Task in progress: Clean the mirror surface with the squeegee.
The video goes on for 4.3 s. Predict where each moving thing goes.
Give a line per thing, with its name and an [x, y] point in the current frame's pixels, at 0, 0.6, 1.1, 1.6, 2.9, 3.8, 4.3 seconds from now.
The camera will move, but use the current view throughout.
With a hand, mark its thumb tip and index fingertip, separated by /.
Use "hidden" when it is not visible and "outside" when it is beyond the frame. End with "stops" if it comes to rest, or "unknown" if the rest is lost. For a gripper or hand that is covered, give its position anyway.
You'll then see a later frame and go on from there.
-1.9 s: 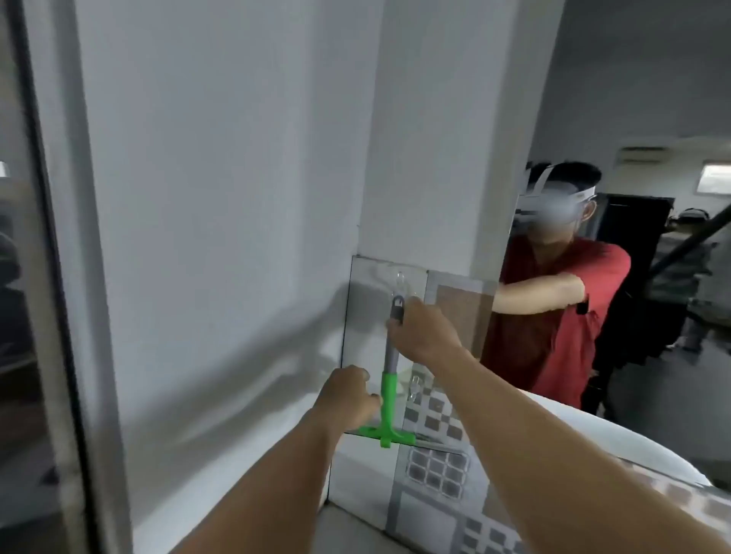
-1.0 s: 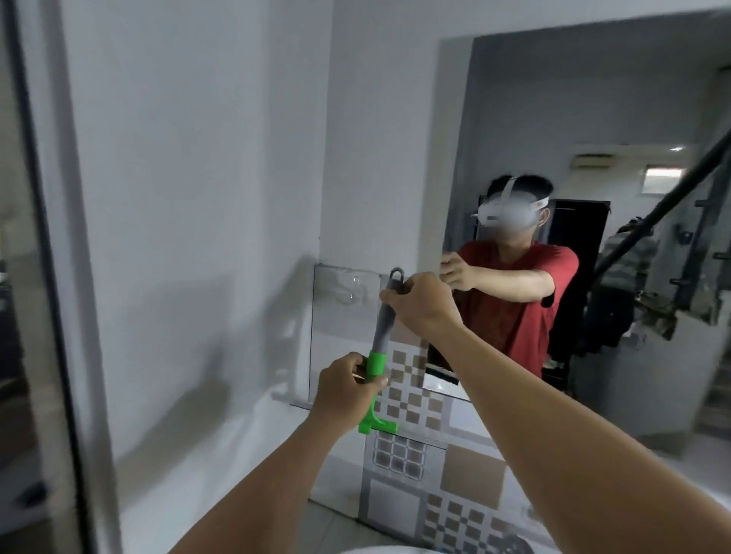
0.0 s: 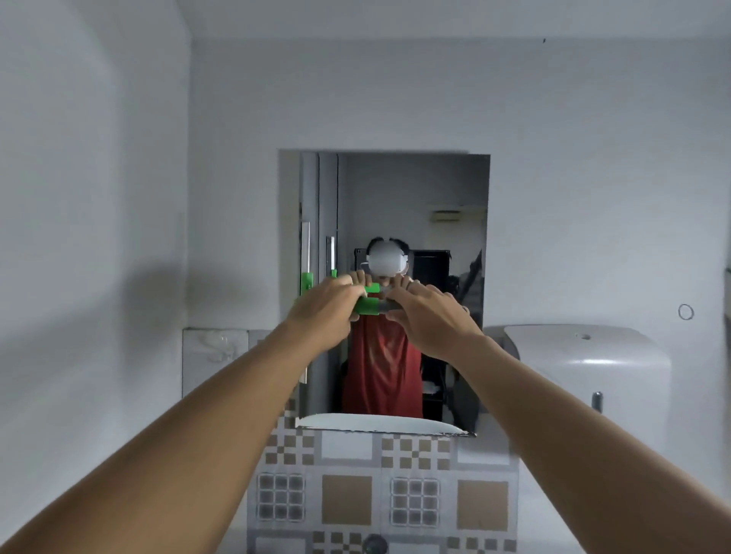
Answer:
green and gray squeegee: [365, 306] [340, 226] [338, 216] [386, 214] [403, 282] [389, 283] [430, 279]
left hand: [348, 313]/[360, 297] [348, 335]/[348, 290] [344, 329]/[349, 290] [343, 333]/[348, 293] [324, 359]/[334, 320] [316, 362]/[324, 325] [328, 274]/[329, 247]
right hand: [388, 309]/[389, 299] [383, 243]/[351, 212] [378, 222]/[345, 196] [428, 226]/[401, 199] [379, 312]/[414, 282] [426, 321]/[403, 275] [467, 320]/[446, 272]

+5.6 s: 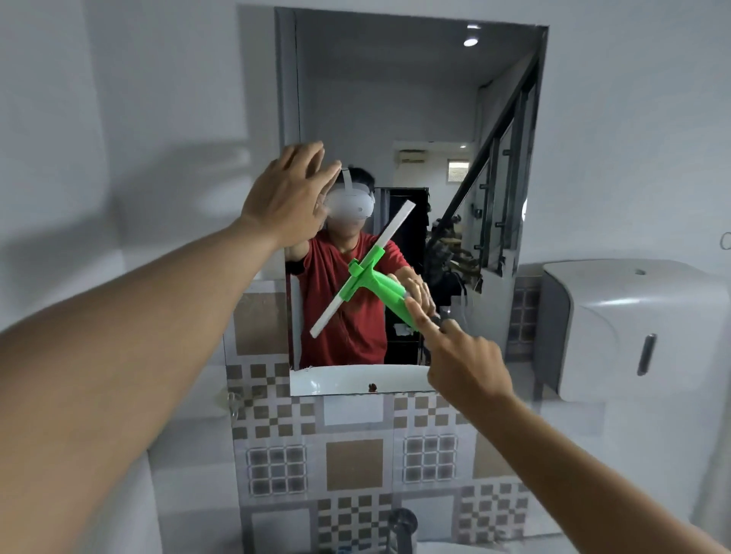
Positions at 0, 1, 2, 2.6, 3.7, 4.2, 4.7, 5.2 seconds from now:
green and gray squeegee: [394, 295] [431, 339] [413, 359] [456, 386] [406, 418] [354, 437] [347, 441] [354, 460]
left hand: [323, 208]/[331, 162] [327, 241]/[332, 190] [330, 247]/[335, 194] [333, 260]/[339, 209] [333, 268]/[339, 220] stops
right hand: [438, 341]/[413, 288] [407, 381]/[443, 343] [462, 395]/[434, 344] [458, 439]/[475, 382] [377, 451]/[410, 420] [329, 488]/[368, 438] [345, 508]/[369, 440] [348, 523]/[372, 454]

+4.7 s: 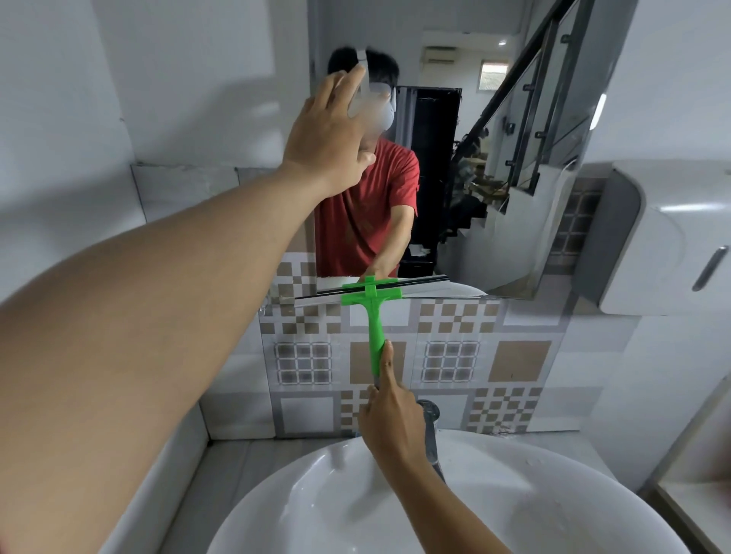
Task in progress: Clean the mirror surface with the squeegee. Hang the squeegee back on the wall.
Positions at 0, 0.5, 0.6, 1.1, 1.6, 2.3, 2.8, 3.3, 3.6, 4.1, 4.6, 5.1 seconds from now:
green and gray squeegee: [376, 338] [382, 355] [383, 359] [434, 356] [485, 323] [407, 387] [246, 336] [214, 305] [221, 302] stops
left hand: [367, 155]/[377, 92] [367, 155]/[378, 92] [367, 155]/[378, 92] [413, 240]/[422, 228] [482, 339]/[487, 311] [412, 367]/[397, 343] [248, 310]/[239, 266] [215, 278]/[198, 239] [222, 282]/[203, 238] stops
right hand: [373, 396]/[398, 339] [375, 408]/[400, 351] [377, 410]/[399, 354] [467, 380]/[469, 380] [543, 307]/[527, 322] [429, 255]/[431, 175] [257, 245]/[240, 187] [212, 230]/[196, 188] [218, 238]/[206, 199] [225, 237]/[214, 198] [225, 241]/[216, 200] [222, 240]/[221, 196]

